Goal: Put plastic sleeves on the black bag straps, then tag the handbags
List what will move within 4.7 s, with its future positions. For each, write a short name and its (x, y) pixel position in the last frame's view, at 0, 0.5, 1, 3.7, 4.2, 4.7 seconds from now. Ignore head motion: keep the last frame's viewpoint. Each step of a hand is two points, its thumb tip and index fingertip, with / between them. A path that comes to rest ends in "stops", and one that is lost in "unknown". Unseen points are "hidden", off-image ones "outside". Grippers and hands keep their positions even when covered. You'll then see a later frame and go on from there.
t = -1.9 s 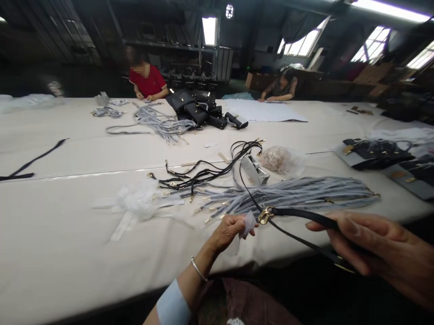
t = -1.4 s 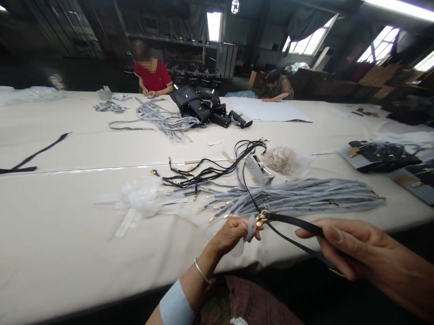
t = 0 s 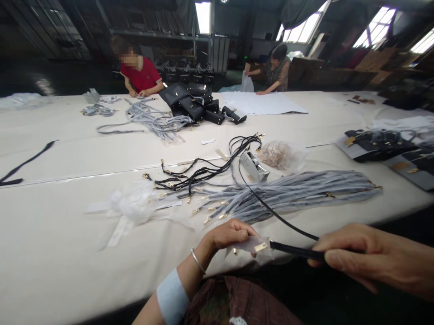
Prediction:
black bag strap with gold clasps: (311, 222) (322, 220) (300, 219) hidden (285, 197) (275, 208)
translucent plastic sleeve: (252, 246) (288, 245) (295, 242) hidden hidden (262, 233)
left hand: (247, 235)/(259, 247) (290, 251)/(285, 247) (297, 247)/(294, 242) unknown

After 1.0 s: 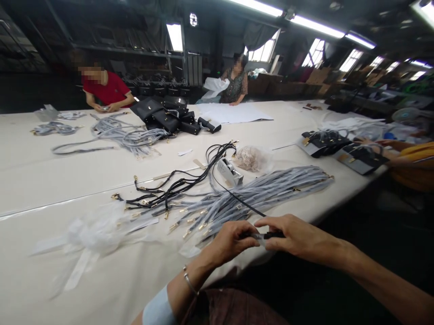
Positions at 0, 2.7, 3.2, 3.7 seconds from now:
black bag strap with gold clasps: (261, 217) hidden (249, 198) (239, 210)
translucent plastic sleeve: (260, 238) hidden hidden (230, 236)

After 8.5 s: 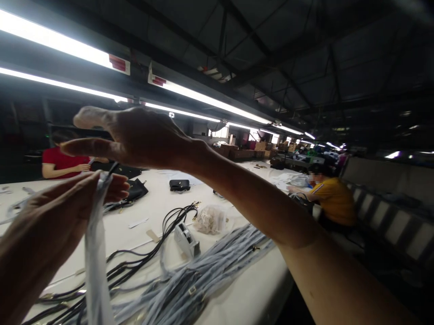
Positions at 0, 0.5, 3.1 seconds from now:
black bag strap with gold clasps: (105, 185) (102, 222) (117, 321)
translucent plastic sleeve: (96, 248) (103, 250) (117, 322)
left hand: (110, 175)/(114, 178) (123, 165)/(126, 166) outside
right hand: (69, 149)/(73, 119) (67, 173)/(96, 132) (121, 324)/(103, 324)

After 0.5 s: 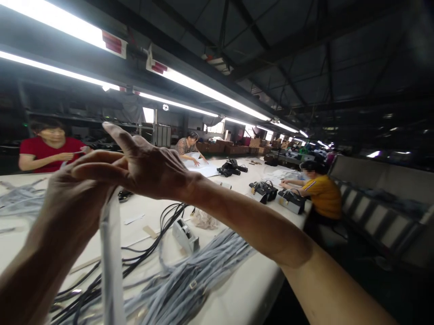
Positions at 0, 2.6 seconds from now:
black bag strap with gold clasps: (108, 226) (117, 318)
translucent plastic sleeve: (112, 257) (118, 320)
left hand: (131, 161)/(131, 161) outside
right hand: (66, 169)/(96, 120) (122, 321)/(102, 324)

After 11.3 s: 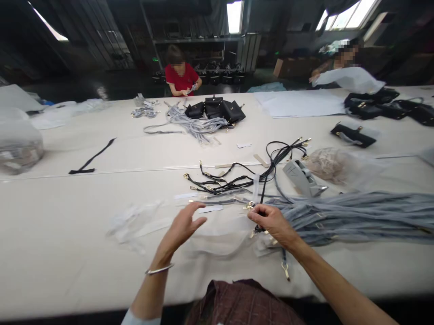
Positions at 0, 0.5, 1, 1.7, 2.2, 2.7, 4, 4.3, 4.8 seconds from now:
black bag strap with gold clasps: (263, 191) (262, 190) (259, 190) (254, 189) (257, 189) (244, 199) (244, 211) (244, 211) (253, 202)
translucent plastic sleeve: (224, 237) (236, 240) (230, 242) (229, 241) (229, 243) (223, 246) (225, 245) (222, 249) (227, 247)
left hand: (203, 219)/(206, 209) (247, 218)/(240, 221) (231, 214)/(234, 225) (228, 221)/(236, 228) (241, 227)/(242, 223) (212, 232)/(213, 229) (230, 228)/(234, 217) (238, 222)/(238, 204) (245, 206)/(254, 196)
right hand: (247, 214)/(253, 219) (250, 213)/(254, 218) (256, 213)/(252, 210) (243, 213)/(242, 216) (241, 216)/(249, 219) (233, 226)/(239, 234) (245, 210)/(250, 211) (245, 208)/(254, 214) (244, 208)/(239, 209)

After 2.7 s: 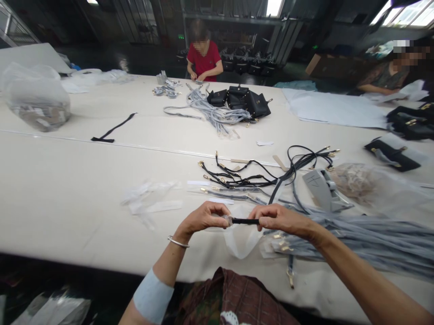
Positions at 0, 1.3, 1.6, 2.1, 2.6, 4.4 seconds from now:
black bag strap with gold clasps: (271, 200) (268, 212) (268, 212) (283, 206) (288, 213) (284, 199)
translucent plastic sleeve: (241, 242) (241, 241) (240, 245) (248, 245) (247, 245) (193, 268)
left hand: (231, 226)/(230, 222) (251, 226)/(253, 215) (261, 222)/(261, 203) (273, 208)/(285, 200) (267, 213)/(260, 221) (128, 265)/(124, 258)
right hand: (257, 226)/(259, 234) (272, 212)/(273, 214) (271, 209)/(278, 217) (274, 210)/(262, 209) (288, 217)/(275, 210) (238, 222)/(249, 226)

